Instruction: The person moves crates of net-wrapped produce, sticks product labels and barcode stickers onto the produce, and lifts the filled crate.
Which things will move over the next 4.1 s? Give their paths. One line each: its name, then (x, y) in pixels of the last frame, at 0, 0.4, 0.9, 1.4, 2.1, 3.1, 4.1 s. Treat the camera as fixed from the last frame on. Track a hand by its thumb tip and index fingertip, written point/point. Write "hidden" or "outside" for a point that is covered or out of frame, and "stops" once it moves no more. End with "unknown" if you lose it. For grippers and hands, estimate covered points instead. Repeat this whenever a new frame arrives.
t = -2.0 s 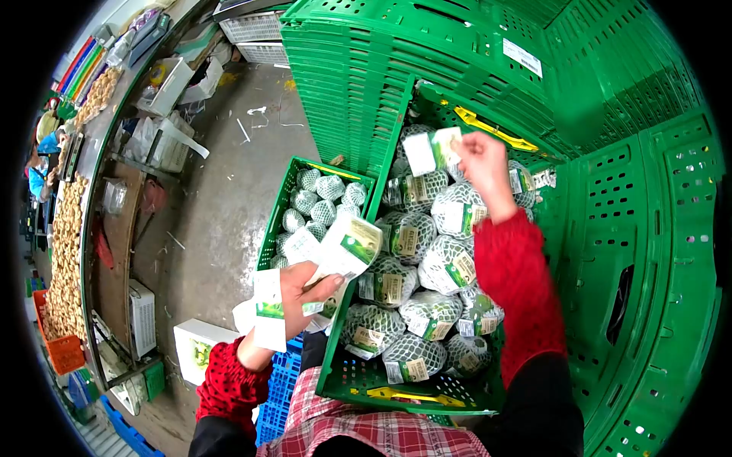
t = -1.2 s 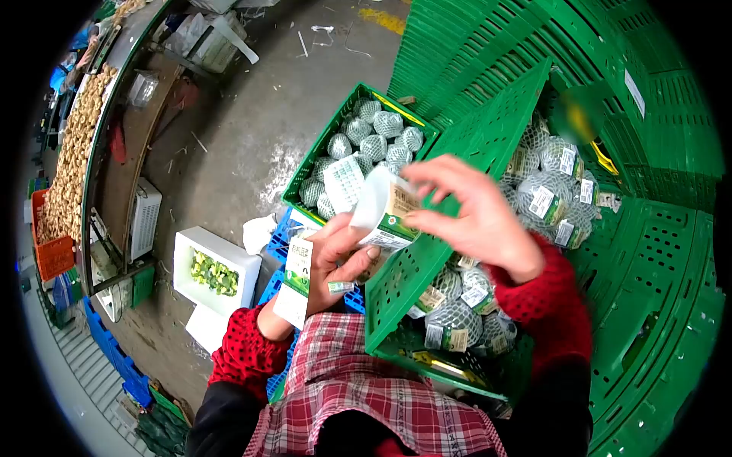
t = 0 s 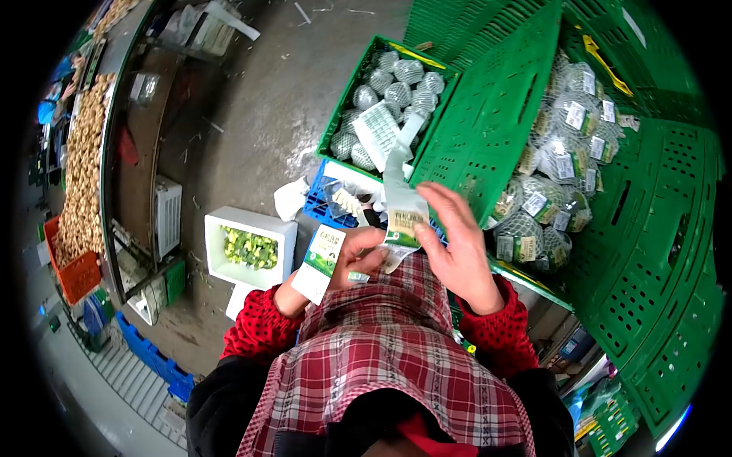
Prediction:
sheet of barcode stickers: (380, 134) (380, 134) (380, 134) (384, 133) (297, 160) (452, 158) (405, 223)
strip of green and white product labels: (404, 219) (308, 276) (329, 262) (340, 195) hidden hidden hidden
left hand: (385, 255)/(397, 245) (302, 299)/(306, 282) (312, 274)/(313, 269) (342, 198)/(338, 197) (278, 162)/(256, 139) (433, 164)/(423, 134) (297, 226)/(296, 184)
right hand: (419, 222)/(428, 191) (313, 214)/(309, 202) (346, 215)/(351, 221) (388, 132)/(400, 118) (318, 156)/(313, 144) (528, 226)/(527, 224) (530, 226)/(534, 216)

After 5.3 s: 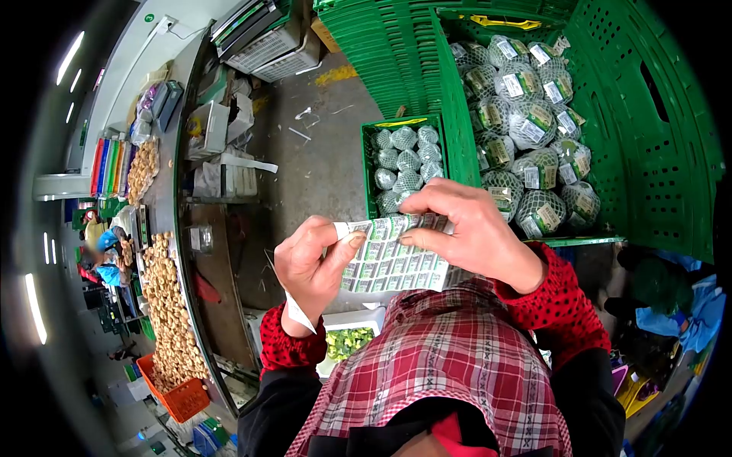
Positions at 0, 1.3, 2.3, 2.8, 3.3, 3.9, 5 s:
sheet of barcode stickers: (395, 254) (410, 240) (406, 258) (441, 261) (452, 248) (469, 252) (504, 162)
left hand: (361, 236)/(344, 235) (347, 193)/(349, 199) (344, 218)/(346, 221) (368, 219)/(369, 219) (437, 228)/(427, 201) (425, 222)/(421, 205) (391, 109)/(395, 106)
right hand: (409, 234)/(412, 211) (555, 167)/(558, 170) (549, 213)/(562, 204) (583, 204)/(587, 205) (460, 203)/(454, 179) (577, 160)/(579, 161) (555, 116)/(560, 114)

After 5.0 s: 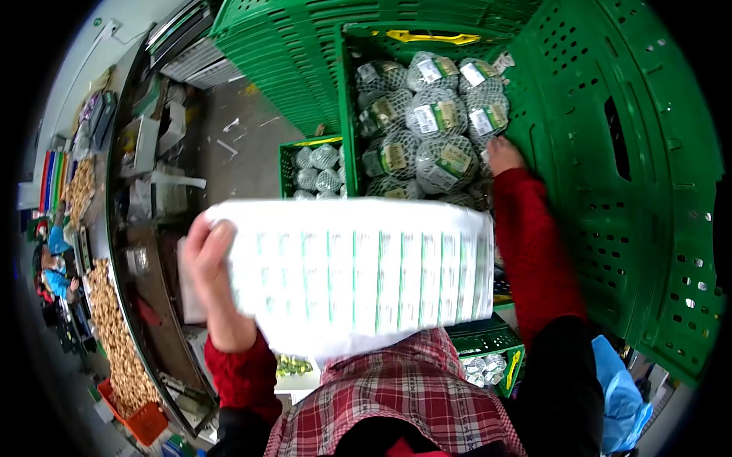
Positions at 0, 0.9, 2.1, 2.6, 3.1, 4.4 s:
sheet of barcode stickers: (360, 272) (340, 250) (334, 260) (356, 251) (352, 253) (337, 259)
left hand: (217, 230)/(228, 216) (262, 236)/(262, 219) (267, 226)/(268, 226) (281, 211)/(279, 215) (268, 222)/(269, 226) (258, 240)/(257, 243)
right hand: (482, 147)/(489, 144) (422, 226)/(422, 212) (418, 244)/(419, 238) (427, 246)/(424, 237) (495, 119)/(506, 128) (453, 117)/(462, 108)

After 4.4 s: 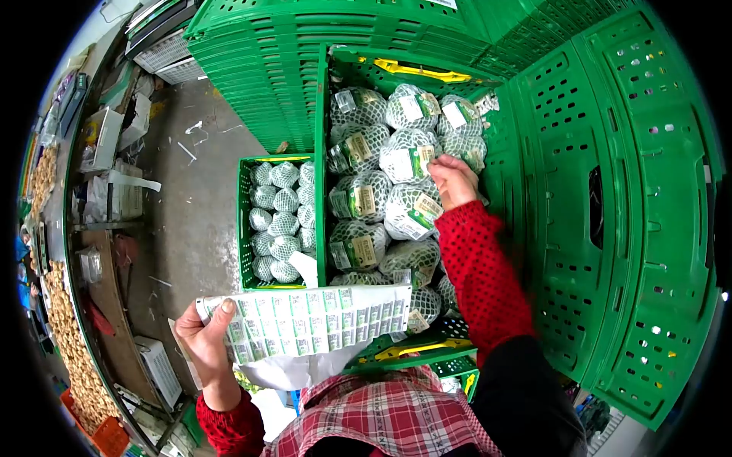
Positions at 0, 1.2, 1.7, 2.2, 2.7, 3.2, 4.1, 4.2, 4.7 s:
sheet of barcode stickers: (311, 322) (273, 348) (262, 336) (272, 320) (269, 332) (263, 337) (256, 349) (257, 349) (250, 370)
left hand: (227, 301)/(226, 303) (189, 344)/(189, 347) (206, 322)/(206, 328) (187, 309)/(190, 311) (186, 319)/(189, 325) (181, 318)/(183, 323) (180, 331)/(182, 332) (182, 334)/(183, 334) (178, 351)/(178, 352)
right hand: (432, 166)/(442, 156) (319, 344)/(310, 328) (288, 329)/(279, 326) (369, 113)/(371, 120) (361, 118)/(377, 124) (366, 164)/(384, 161) (365, 229)/(373, 223) (364, 238)/(376, 224) (380, 256)/(388, 241)

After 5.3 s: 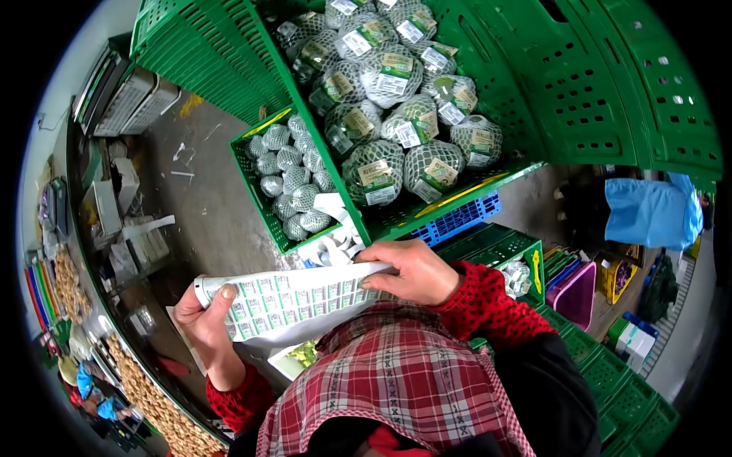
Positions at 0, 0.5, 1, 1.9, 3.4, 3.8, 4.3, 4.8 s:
green crate of labeled net-wrapped produce: (395, 91) (395, 91) (395, 91) (380, 96) (360, 109) (366, 102) (364, 103) (356, 107)
sheet of barcode stickers: (297, 299) (306, 306) (480, 337) (369, 231) stops
green and white product label: (347, 5) (347, 5) (347, 5) (347, 5) (320, 14) (317, 5) (312, 2) (340, 6)
left hand: (227, 285)/(225, 287) (223, 311)/(214, 300) outside (277, 40)/(263, 23) outside/(271, 1) outside outside/(277, 0) outside
right hand: (368, 285)/(364, 261) (427, 214)/(434, 196) (438, 228)/(451, 203) (461, 203)/(454, 190) (486, 164)/(509, 159) (488, 166)/(508, 161) (496, 164)/(513, 161) (488, 172)/(507, 172)

